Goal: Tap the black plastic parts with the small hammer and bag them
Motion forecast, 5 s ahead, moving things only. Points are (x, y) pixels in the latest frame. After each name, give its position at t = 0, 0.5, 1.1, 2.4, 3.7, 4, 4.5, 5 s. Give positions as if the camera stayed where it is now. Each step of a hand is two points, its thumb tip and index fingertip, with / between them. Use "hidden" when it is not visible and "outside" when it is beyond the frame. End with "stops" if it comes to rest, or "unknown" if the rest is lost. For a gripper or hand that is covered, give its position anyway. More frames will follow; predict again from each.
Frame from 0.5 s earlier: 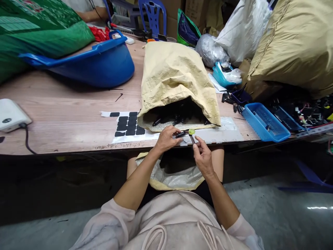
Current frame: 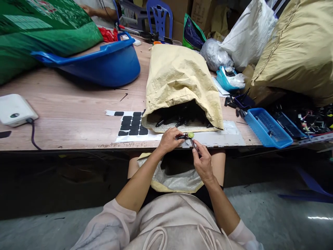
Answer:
small hammer with yellow tip: (196, 149) (198, 147) (207, 143) (209, 140) (203, 148) (194, 152) (195, 153) (200, 155)
left hand: (183, 139)/(184, 136) (182, 139)/(183, 137) (182, 140)/(183, 137) (178, 136)/(176, 137) (182, 140)/(182, 136) stops
right hand: (195, 149)/(192, 139) (197, 147)/(194, 138) (205, 141)/(202, 133) (205, 137)/(203, 130) (203, 155)/(202, 147) (195, 160)/(194, 148) (196, 161)/(195, 149) (198, 159)/(198, 152)

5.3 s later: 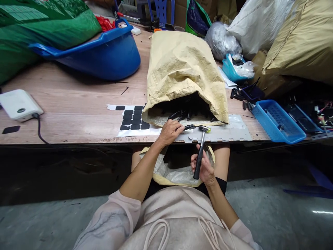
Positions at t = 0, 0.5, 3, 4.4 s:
black plastic part: (188, 127) (178, 143) hidden hidden
left hand: (184, 127)/(184, 131) (185, 149)/(181, 147) (183, 134)/(183, 131) (184, 139)/(183, 138)
right hand: (202, 158)/(196, 147) (200, 165)/(185, 156) (196, 161)/(192, 160) (199, 155)/(190, 153)

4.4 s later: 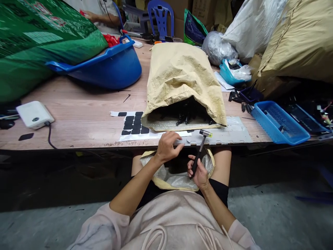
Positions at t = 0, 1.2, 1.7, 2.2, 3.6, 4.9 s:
black plastic part: hidden (176, 131) (177, 133) (183, 133) (182, 136) (182, 143)
left hand: (183, 143)/(182, 141) (176, 134)/(177, 130) (177, 136)/(177, 131) (182, 136)/(183, 132) (183, 138)/(185, 135) (184, 145)/(184, 142)

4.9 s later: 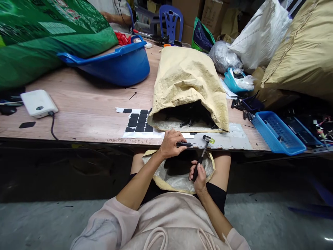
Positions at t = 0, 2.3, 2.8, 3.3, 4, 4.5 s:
black plastic part: hidden (184, 136) (186, 136) (185, 137) (183, 158) hidden
left hand: (186, 147)/(185, 143) (186, 138)/(186, 136) (186, 139)/(186, 136) (184, 140)/(185, 135) (182, 159)/(183, 156) (181, 149)/(182, 145)

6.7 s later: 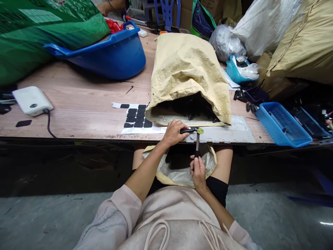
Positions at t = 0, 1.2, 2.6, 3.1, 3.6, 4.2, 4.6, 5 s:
black plastic part: (188, 131) (185, 154) hidden hidden hidden hidden hidden hidden
black plastic part: hidden hidden (187, 130) (187, 130) (188, 130) (188, 131) (186, 148) (186, 153)
left hand: (187, 134)/(188, 130) (185, 156)/(186, 152) (186, 132)/(187, 129) (185, 132)/(188, 130) (184, 132)/(187, 129) (186, 134)/(186, 131) (184, 149)/(184, 146) (183, 155)/(185, 151)

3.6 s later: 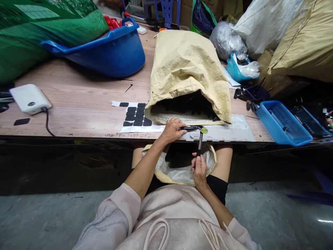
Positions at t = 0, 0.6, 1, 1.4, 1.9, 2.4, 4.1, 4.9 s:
black plastic part: (188, 128) (188, 130) (187, 147) (186, 151) hidden hidden hidden hidden
black plastic part: hidden hidden hidden hidden hidden (168, 109) (190, 128) (189, 133)
left hand: (185, 131)/(187, 128) (186, 132)/(187, 129) (184, 148)/(185, 145) (183, 153)/(185, 150) (170, 107)/(169, 105) (171, 110)/(171, 107) (188, 130)/(189, 128) (188, 136)/(188, 133)

